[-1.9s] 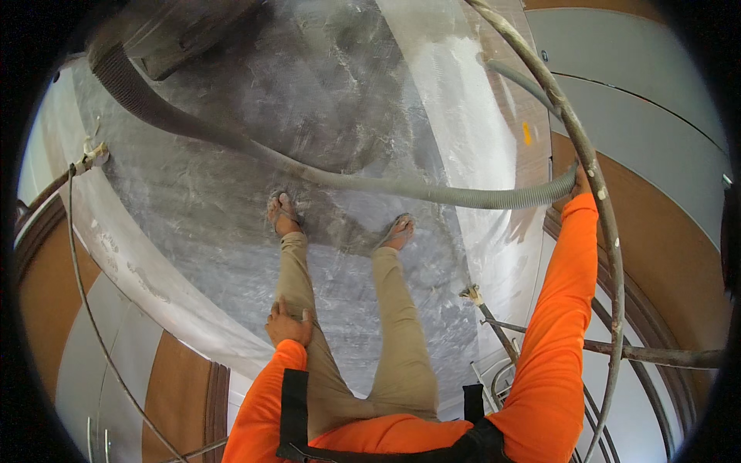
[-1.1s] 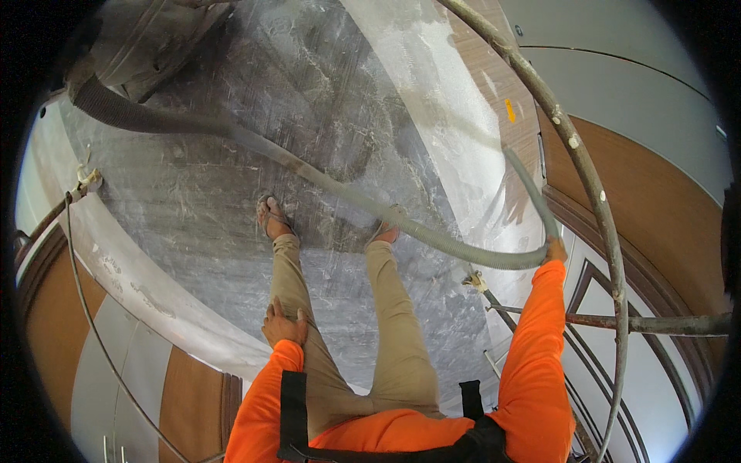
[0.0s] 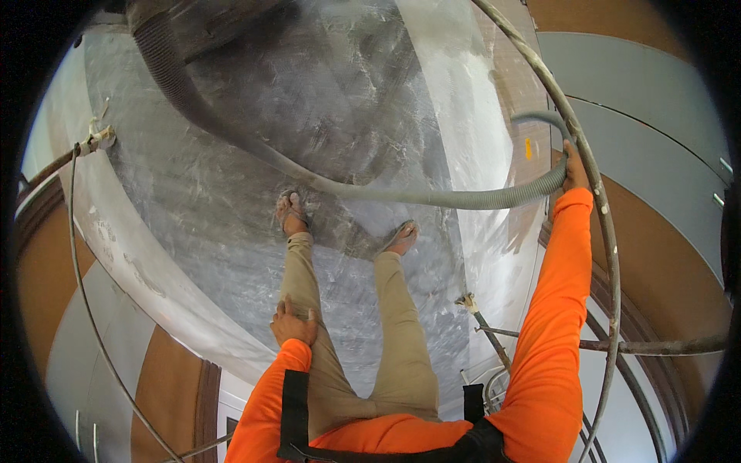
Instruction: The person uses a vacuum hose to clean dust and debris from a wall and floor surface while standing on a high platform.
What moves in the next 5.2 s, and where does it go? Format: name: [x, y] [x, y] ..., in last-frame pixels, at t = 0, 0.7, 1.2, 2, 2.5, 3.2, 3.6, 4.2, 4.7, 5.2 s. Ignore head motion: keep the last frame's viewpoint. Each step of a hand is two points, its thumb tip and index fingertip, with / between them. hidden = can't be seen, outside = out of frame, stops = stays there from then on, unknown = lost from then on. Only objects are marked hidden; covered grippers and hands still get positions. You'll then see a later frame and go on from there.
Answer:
gray corrugated vacuum hose: [399, 197] [399, 179] [405, 226] [377, 240] [393, 219] [386, 171] [395, 197] [396, 229] [384, 239] [386, 226]
right hand: [566, 141]/[571, 139] [553, 96]/[567, 88] [553, 219]/[563, 214] [535, 275]/[541, 277] [548, 203]/[558, 197] [547, 72]/[565, 65] [545, 128]/[555, 123] [545, 246]/[553, 240] [535, 281]/[543, 281] [546, 239]/[556, 238]

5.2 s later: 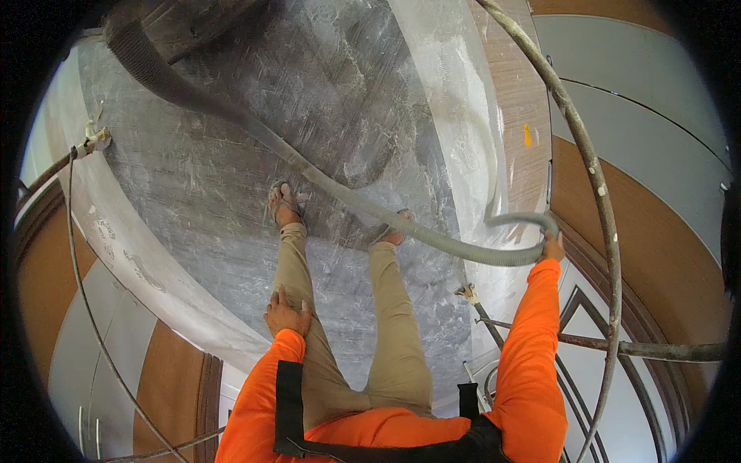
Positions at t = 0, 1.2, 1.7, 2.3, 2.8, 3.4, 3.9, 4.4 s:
gray corrugated vacuum hose: [382, 215] [397, 216] [400, 219] [381, 236] [381, 228] [392, 213] [392, 178] [383, 167]
right hand: [548, 230]/[559, 229] [548, 208]/[560, 197] [551, 248]/[560, 244] [523, 288]/[527, 288] [535, 251]/[545, 249] [551, 197]/[563, 188] [554, 105]/[561, 99] [537, 72]/[547, 65]

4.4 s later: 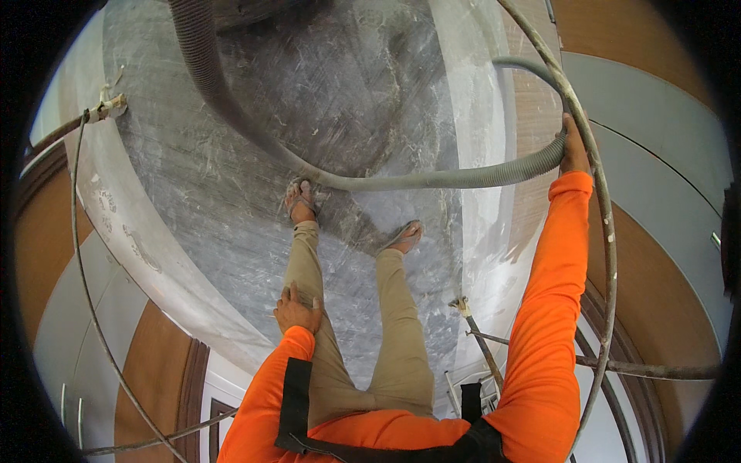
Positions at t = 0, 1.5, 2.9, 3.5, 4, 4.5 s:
gray corrugated vacuum hose: [411, 181] [386, 246] [403, 181] [393, 229] [393, 246] [376, 258]
right hand: [567, 117]/[576, 111] [515, 312]/[524, 309] [559, 101]/[563, 97] [538, 235]/[552, 226] [519, 296]/[529, 289] [512, 304]/[523, 301]

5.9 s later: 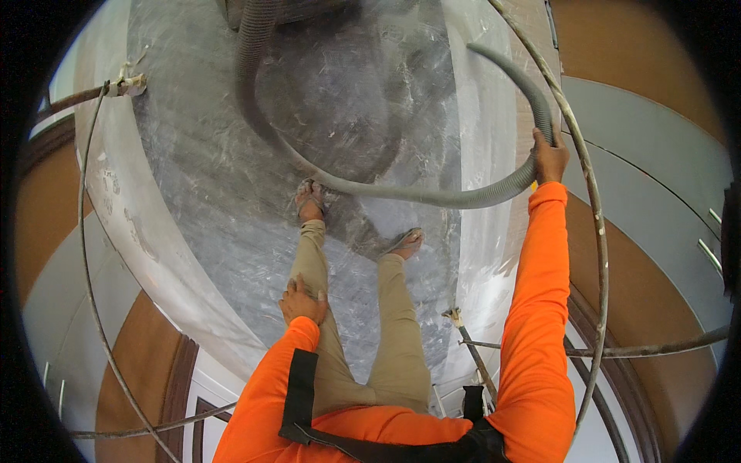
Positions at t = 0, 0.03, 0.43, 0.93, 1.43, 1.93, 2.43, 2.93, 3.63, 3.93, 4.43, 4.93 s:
gray corrugated vacuum hose: [403, 193] [404, 195] [389, 240] [384, 249] [370, 249] [399, 191] [385, 225] [385, 248] [395, 197] [390, 193] [377, 259] [359, 306]
left hand: [321, 294]/[297, 274] [321, 294]/[297, 274] [324, 294]/[301, 274] [323, 293]/[299, 273] [322, 293]/[297, 274] [321, 292]/[297, 272] [322, 294]/[298, 274] [324, 293]/[301, 274] [323, 293]/[299, 273] [315, 287]/[291, 267] [354, 311]/[364, 272] [382, 345]/[388, 333]
right hand: [536, 131]/[550, 122] [534, 137]/[549, 127] [518, 251]/[529, 240] [512, 316]/[520, 310] [507, 258]/[517, 249] [536, 121]/[551, 107] [520, 186]/[533, 170] [515, 283]/[526, 271] [531, 146]/[547, 130] [518, 129]/[534, 112] [491, 261]/[506, 245] [461, 335]/[465, 331]

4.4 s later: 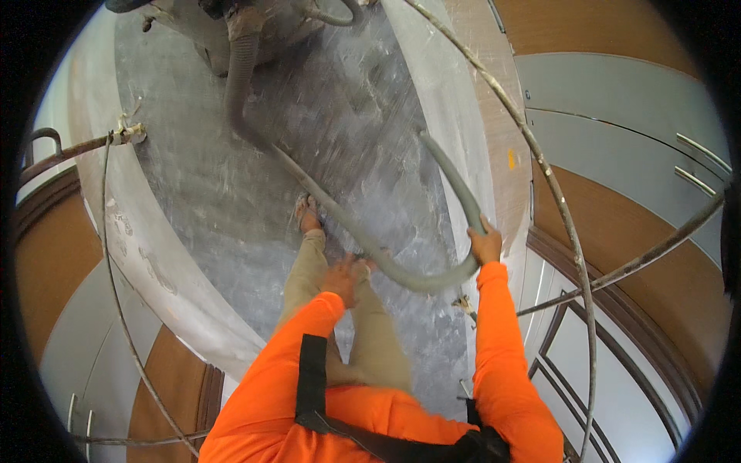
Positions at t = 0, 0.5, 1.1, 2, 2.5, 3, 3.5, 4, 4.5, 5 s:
gray corrugated vacuum hose: [370, 249] [365, 298] [298, 286] [267, 286] [330, 306] [374, 311] [375, 308] [345, 291] [302, 272] [349, 315]
left hand: [358, 298]/[361, 262] [391, 329]/[395, 318] [334, 321]/[347, 302] [283, 302]/[288, 270] [355, 330]/[365, 304] [406, 343]/[419, 323] [403, 341]/[417, 319] [371, 320]/[390, 292] [316, 292]/[329, 257] [364, 335]/[382, 310]
right hand: [471, 230]/[482, 214] [467, 311]/[470, 308] [448, 274]/[442, 273] [415, 184]/[431, 186] [452, 276]/[455, 275] [466, 321]/[466, 322] [467, 316]/[465, 315] [467, 268]/[465, 267] [450, 192]/[455, 193] [459, 283]/[460, 279]

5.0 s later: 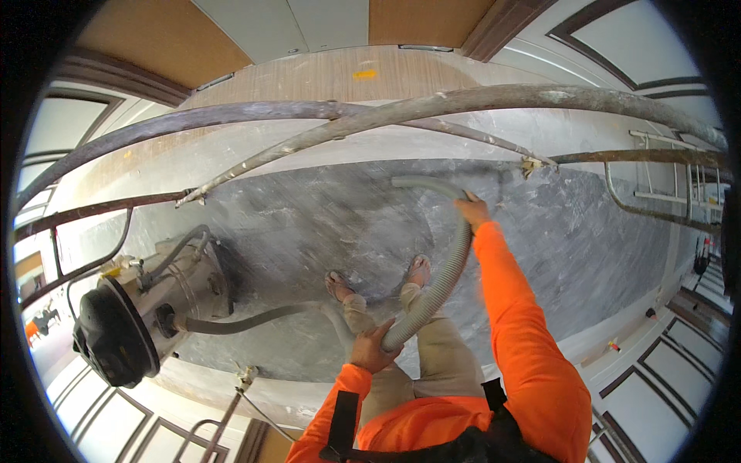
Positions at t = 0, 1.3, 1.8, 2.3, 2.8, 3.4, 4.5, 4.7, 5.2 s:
gray corrugated vacuum hose: [376, 346] [327, 361] [293, 390] [357, 362] [393, 350] [345, 380] [280, 370] [304, 371] [276, 363]
left hand: [400, 348]/[392, 319] [342, 367]/[339, 339] [312, 397]/[307, 370] [375, 371]/[376, 342] [421, 356]/[422, 326] [357, 391]/[358, 365] [288, 374]/[269, 351] [308, 372]/[290, 347] [275, 360]/[258, 339]
right hand: [453, 199]/[459, 189] [434, 236]/[442, 230] [345, 254]/[359, 241] [467, 241]/[474, 233] [514, 243]/[520, 239] [451, 270]/[456, 265] [266, 233]/[282, 215] [321, 215]/[337, 199] [248, 216]/[263, 196]

